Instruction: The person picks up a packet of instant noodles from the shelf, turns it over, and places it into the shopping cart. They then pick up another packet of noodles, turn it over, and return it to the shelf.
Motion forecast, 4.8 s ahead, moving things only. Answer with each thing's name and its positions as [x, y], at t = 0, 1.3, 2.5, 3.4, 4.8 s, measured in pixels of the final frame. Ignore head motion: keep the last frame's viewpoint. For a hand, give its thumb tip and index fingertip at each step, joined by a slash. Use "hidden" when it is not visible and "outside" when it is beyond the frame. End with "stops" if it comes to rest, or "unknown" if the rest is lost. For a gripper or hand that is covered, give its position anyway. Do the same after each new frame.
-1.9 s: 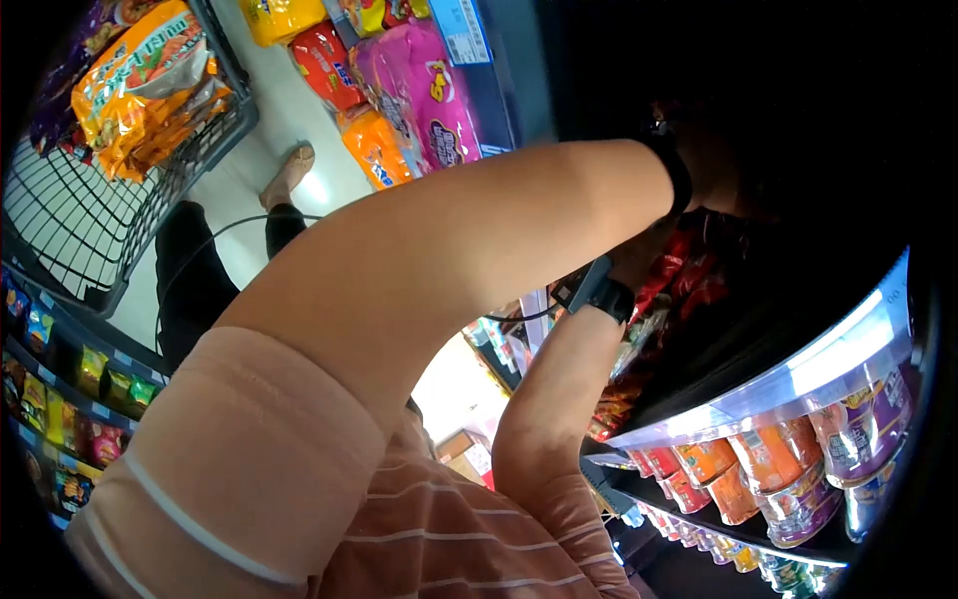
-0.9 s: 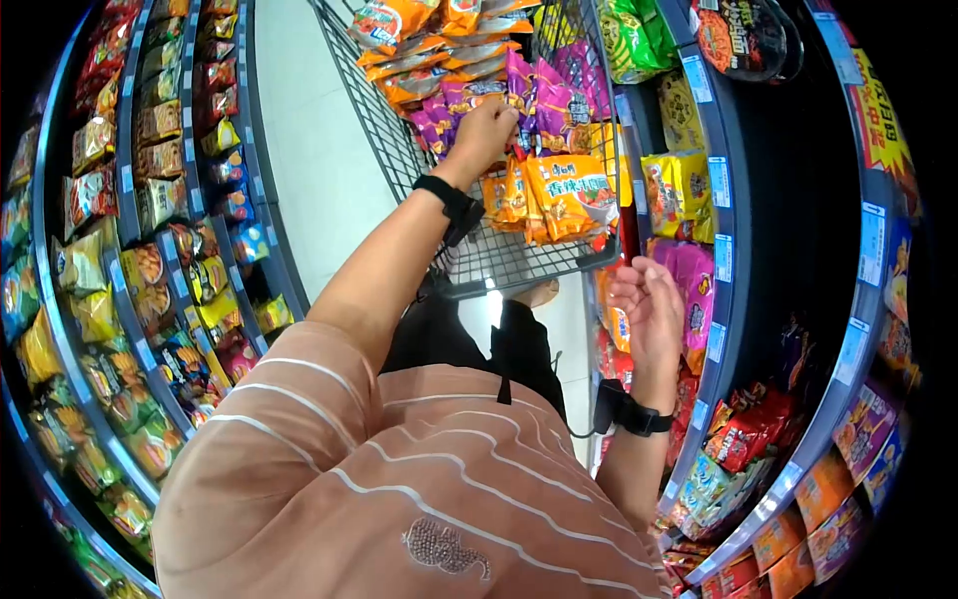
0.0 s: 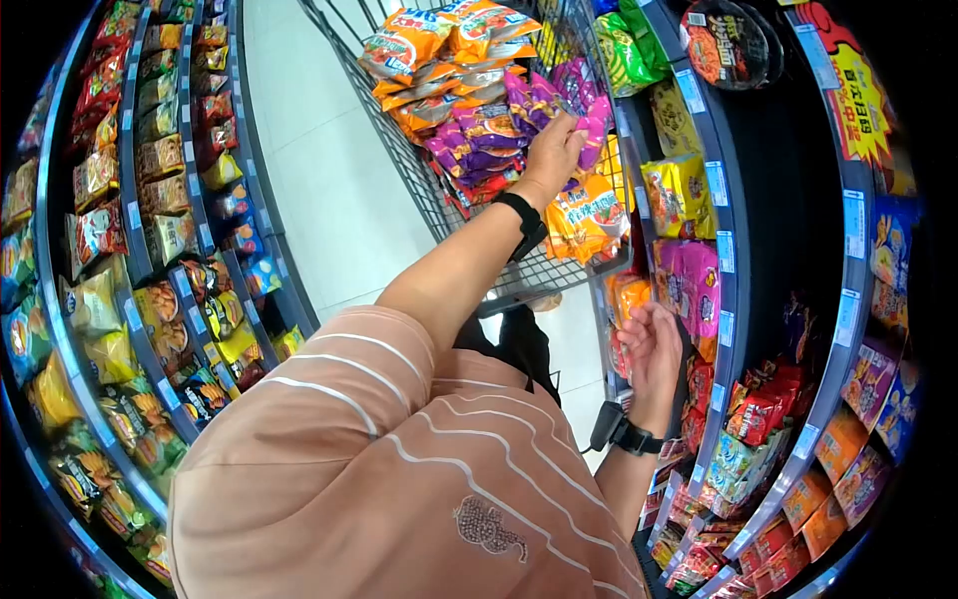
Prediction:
purple instant noodle packet: [581, 132] [550, 215] [596, 233] [598, 256] [512, 189]
left hand: [585, 132]/[576, 127] [517, 204]/[523, 179] [549, 222]/[562, 199] [565, 213]/[573, 223] [530, 178]/[576, 195]
right hand: [661, 311]/[650, 304] [599, 242]/[591, 227] [640, 271]/[629, 250] [661, 281]/[646, 259] [597, 263]/[594, 248]

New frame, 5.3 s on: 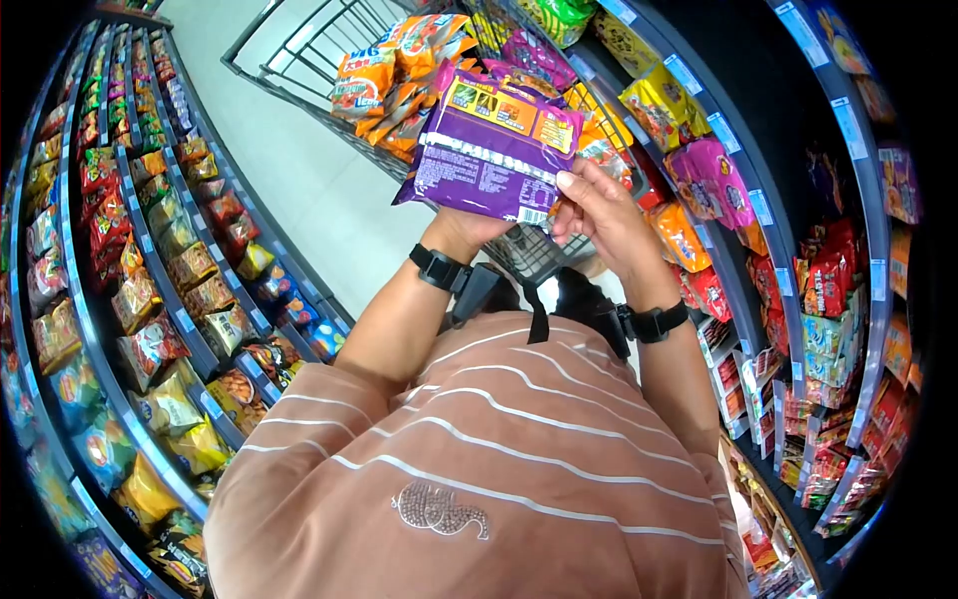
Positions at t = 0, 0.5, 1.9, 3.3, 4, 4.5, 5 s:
purple instant noodle packet: [494, 150] [513, 151] [533, 157] [650, 134] [769, 183] [769, 155] [803, 166]
left hand: [493, 142]/[529, 140] [479, 134]/[521, 130] [472, 139]/[528, 136] [592, 110]/[626, 118] [757, 174]/[745, 138] [765, 159]/[761, 154] [804, 176]/[792, 172]
right hand: [565, 175]/[551, 180] [589, 178]/[578, 177] [629, 160]/[628, 165] [705, 186]/[703, 166] [778, 210]/[772, 192] [817, 207]/[789, 184] [821, 205]/[804, 190]

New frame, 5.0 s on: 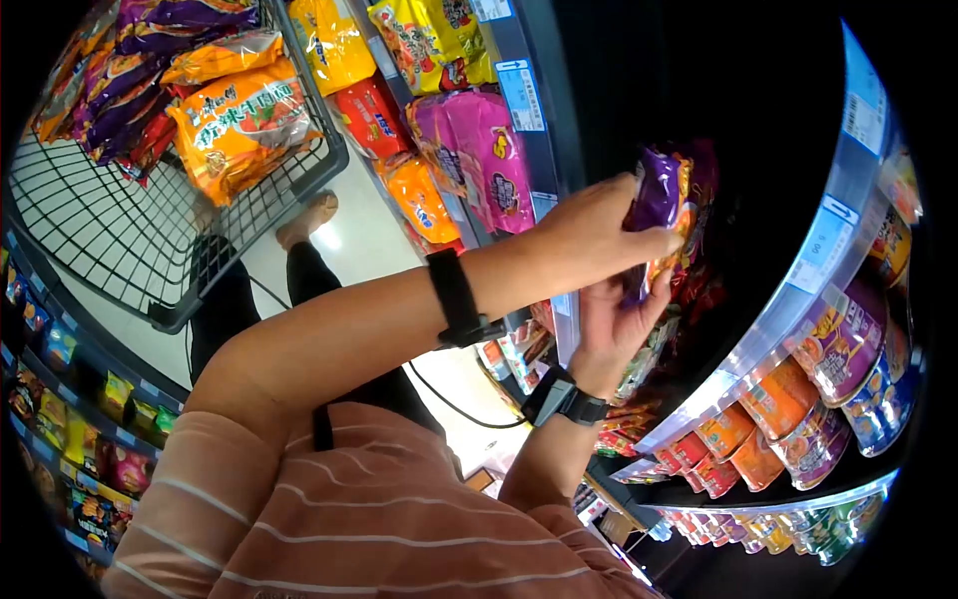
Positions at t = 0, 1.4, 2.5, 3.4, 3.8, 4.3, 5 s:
left hand: [670, 242]/[641, 212] [755, 219]/[763, 216] [746, 231]/[757, 214] [603, 229]/[610, 176] [600, 230]/[606, 180] [588, 237]/[590, 183] [297, 248]/[292, 214]
right hand: [671, 275]/[646, 230] [722, 281]/[750, 280] [699, 278]/[718, 266] [722, 254]/[714, 225] [740, 229]/[743, 212] [744, 239]/[752, 212] [579, 247]/[565, 231]

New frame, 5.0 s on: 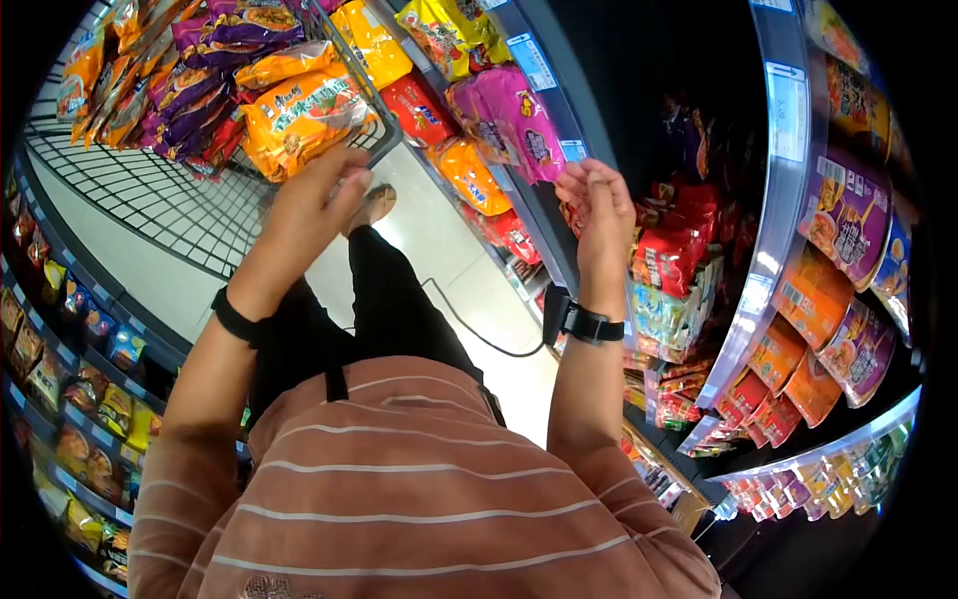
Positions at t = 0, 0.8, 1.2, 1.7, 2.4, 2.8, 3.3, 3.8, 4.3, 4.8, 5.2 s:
purple instant noodle packet: hidden hidden [189, 48] [189, 48] [243, 25] [195, 11] [123, 116] [145, 165] [207, 163] [259, 173] [303, 291]
left hand: [370, 179]/[364, 160] [255, 235]/[249, 215] [155, 117]/[162, 124] [153, 43]/[164, 47] [239, 13]/[239, 19] [172, 13]/[174, 19] [79, 160]/[75, 166] [73, 204]/[122, 142] [129, 190]/[179, 132] [153, 222]/[198, 143] [176, 376]/[116, 415]
right hand: [599, 172]/[587, 163] [537, 207]/[531, 195] [378, 222]/[371, 212] [379, 232]/[371, 220] [388, 243]/[382, 234] [377, 232]/[371, 218] [209, 125]/[218, 105] [201, 161]/[220, 133] [282, 183]/[294, 143] [372, 213]/[374, 155] [479, 269]/[512, 175]

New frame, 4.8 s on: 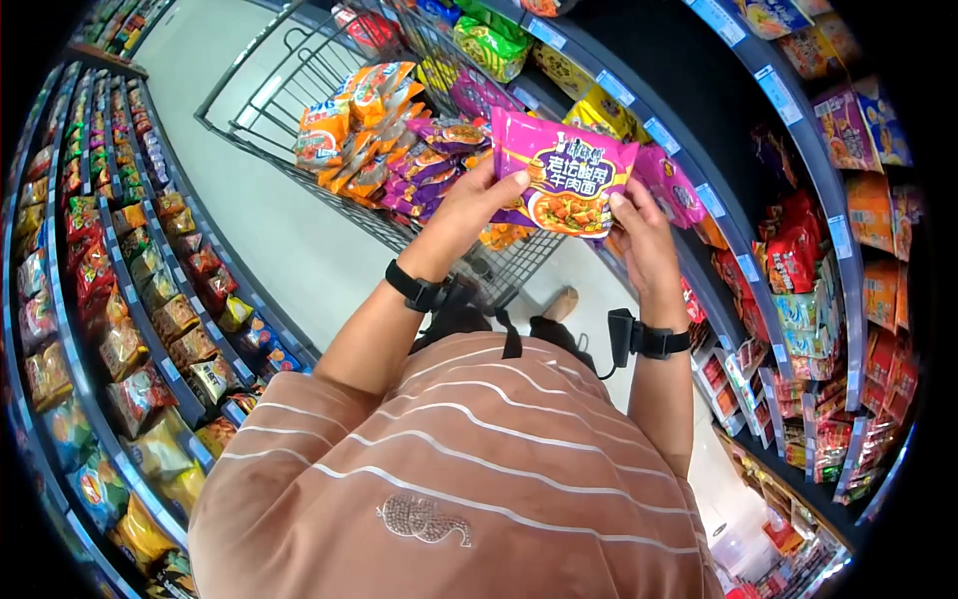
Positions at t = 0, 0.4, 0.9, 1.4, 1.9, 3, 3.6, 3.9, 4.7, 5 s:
purple instant noodle packet: [561, 177] [618, 182] [710, 198] [759, 189] [774, 169] stops
purple instant noodle packet: hidden hidden hidden hidden [450, 134] [450, 134] [450, 134] [456, 136] [443, 129] [476, 150]
left hand: [527, 174]/[531, 157] [563, 207]/[580, 168] [665, 215]/[701, 186] [757, 187]/[749, 167] [772, 165]/[768, 143] [757, 153]/[744, 129] [426, 143]/[421, 151] [436, 131]/[436, 144] [385, 143]/[396, 132] [411, 162]/[427, 152]
right hand: [617, 193]/[608, 176] [667, 195]/[666, 147] [732, 209]/[744, 173] [775, 228]/[776, 210] [768, 256]/[765, 240] [749, 231]/[742, 223] [608, 196]/[603, 206] [590, 197]/[584, 206] [527, 140]/[515, 143] [528, 135]/[516, 128]

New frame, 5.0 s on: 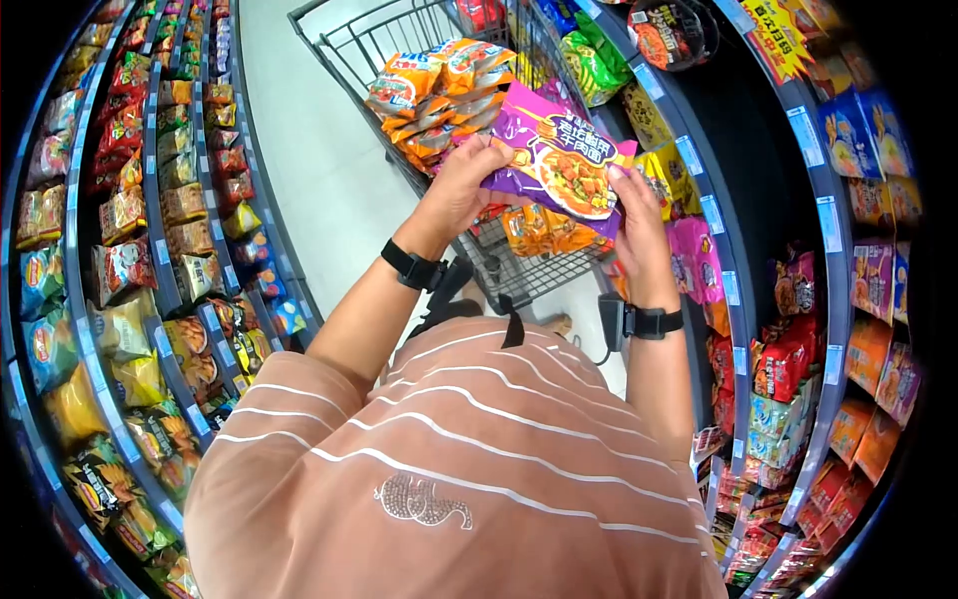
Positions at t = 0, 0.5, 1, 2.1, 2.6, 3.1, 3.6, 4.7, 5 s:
purple instant noodle packet: [560, 159] [607, 209] [632, 229] [709, 267] [744, 312] [778, 305] [789, 300] stops
left hand: [510, 145]/[522, 142] [579, 171]/[591, 194] [614, 191]/[618, 212] [686, 275]/[698, 238] [722, 313]/[756, 297] [769, 291]/[776, 275] [790, 293]/[787, 279] [787, 276]/[781, 246] [675, 192]/[666, 186]
right hand: [617, 168]/[605, 156] [666, 220]/[642, 218] [685, 242]/[657, 242] [723, 293]/[734, 266] [763, 322]/[779, 302] [775, 337]/[781, 326] [775, 336]/[788, 328] [768, 333]/[766, 322] [729, 295]/[719, 300]

